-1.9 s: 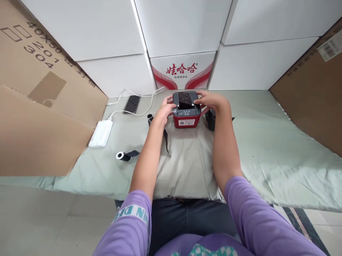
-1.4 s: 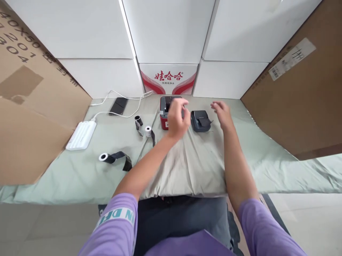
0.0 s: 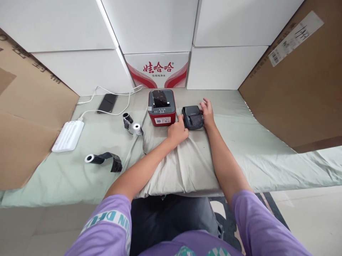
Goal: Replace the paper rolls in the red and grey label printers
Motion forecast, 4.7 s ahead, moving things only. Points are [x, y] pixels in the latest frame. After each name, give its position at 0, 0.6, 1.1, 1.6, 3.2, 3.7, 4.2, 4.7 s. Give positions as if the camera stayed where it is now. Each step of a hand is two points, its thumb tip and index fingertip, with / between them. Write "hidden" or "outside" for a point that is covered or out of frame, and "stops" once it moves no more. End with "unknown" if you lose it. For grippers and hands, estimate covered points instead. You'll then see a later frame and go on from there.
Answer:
thin black paper roll with dark core: [127, 119] [127, 119] [127, 119] [127, 119] [127, 119] [127, 119] [127, 119] [122, 115]
black paper roll with white end: hidden hidden hidden hidden [192, 86] [152, 127] [152, 131] [152, 131]
right hand: [202, 103]/[202, 99] [202, 103]/[201, 100] [198, 108]/[197, 101] [199, 105]/[195, 102] [187, 92]/[189, 85] [154, 127]/[151, 126] [139, 118]/[138, 115] [123, 115]/[120, 110]

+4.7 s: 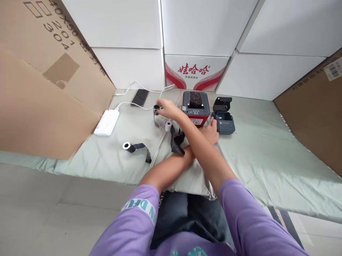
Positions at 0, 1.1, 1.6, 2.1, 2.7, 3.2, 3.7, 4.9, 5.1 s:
thin black paper roll with dark core: [157, 111] [222, 114] [223, 116] hidden hidden hidden hidden hidden hidden
left hand: [215, 133]/[214, 121] [214, 132]/[213, 119] [214, 132]/[213, 119] [214, 132]/[213, 119] [214, 132]/[213, 118] [214, 132]/[213, 120] [227, 133]/[228, 125] [184, 107]/[185, 106] [188, 102]/[191, 103]
right hand: [158, 111]/[155, 106] [221, 117]/[216, 113] [229, 104]/[228, 98] [231, 116]/[231, 115] [230, 121]/[227, 119] [236, 111]/[235, 115] [238, 114]/[234, 116] [236, 115]/[233, 117] [235, 114]/[233, 116]

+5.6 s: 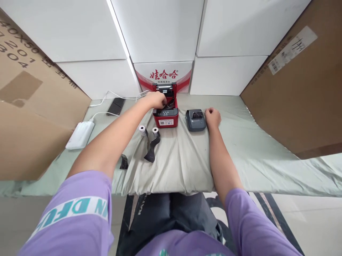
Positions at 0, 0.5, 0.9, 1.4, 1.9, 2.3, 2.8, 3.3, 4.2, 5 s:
black paper roll with white end: [156, 132] [156, 132] [156, 132] [156, 132] [156, 132] [156, 132] [156, 130] [160, 117] [166, 107] hidden
black paper roll with long printed tail: [167, 102] [165, 99] [167, 104] [132, 101] [115, 121] [124, 128] stops
left hand: [161, 109]/[166, 107] [158, 104]/[161, 104] [162, 109]/[165, 109] [132, 105]/[128, 85] [117, 120]/[117, 113] [129, 130]/[129, 125] [157, 132]/[158, 128] [160, 120]/[163, 117] [170, 104]/[169, 107] [172, 98]/[165, 107]

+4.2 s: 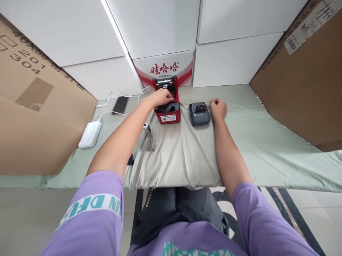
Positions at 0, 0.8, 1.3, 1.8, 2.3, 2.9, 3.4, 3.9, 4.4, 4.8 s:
small grey label printer: [199, 114] [199, 114] [199, 114] [199, 114] [192, 132] stops
left hand: [172, 99]/[171, 102] [172, 92]/[167, 102] [187, 103]/[183, 98] [196, 120]/[190, 110] [185, 142]/[182, 126] [182, 144]/[184, 128] [182, 143]/[184, 129] [180, 140]/[183, 129] stops
right hand: [212, 102]/[211, 105] [212, 102]/[211, 105] [211, 103]/[210, 105] [204, 99]/[201, 102] [195, 116]/[192, 121] [200, 116]/[194, 121] [200, 116]/[195, 120] [200, 115]/[195, 120] [197, 131]/[191, 119] [196, 120]/[193, 114]

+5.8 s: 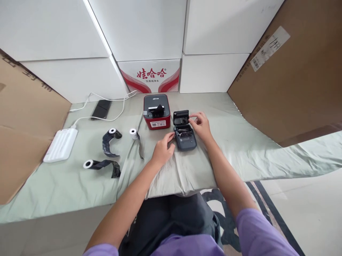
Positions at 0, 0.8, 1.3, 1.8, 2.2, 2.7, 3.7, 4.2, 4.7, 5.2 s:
small grey label printer: [184, 135] [184, 138] [181, 140] [178, 140] [178, 140] [178, 140] [183, 135] stops
thin black paper roll with dark core: [183, 130] [184, 132] [191, 112] [119, 141] [120, 147] stops
black paper roll with curled tail: [91, 164] [91, 164] [91, 164] [91, 164] [89, 165] [175, 119] [184, 128] hidden hidden hidden
right hand: [189, 120]/[188, 118] [184, 133]/[182, 129] [189, 116]/[188, 109] [124, 143]/[120, 141] [87, 172]/[89, 161] [176, 123]/[179, 115] [188, 118]/[189, 110] [189, 130]/[184, 123] [188, 129]/[185, 120] [176, 145]/[191, 128]

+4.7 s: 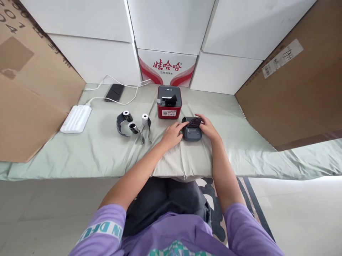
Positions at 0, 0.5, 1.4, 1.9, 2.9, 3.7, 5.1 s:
small grey label printer: [192, 129] [191, 127] [198, 113] stops
left hand: [180, 133]/[188, 123] [179, 131]/[185, 119] [161, 109]/[162, 100] [152, 104]/[160, 102] [154, 104]/[160, 102] [159, 103]/[157, 103] [158, 94]/[158, 97]
right hand: [195, 122]/[193, 114] [183, 136]/[199, 122] [195, 115]/[208, 109] [195, 116]/[206, 109] [172, 106]/[181, 100] stops

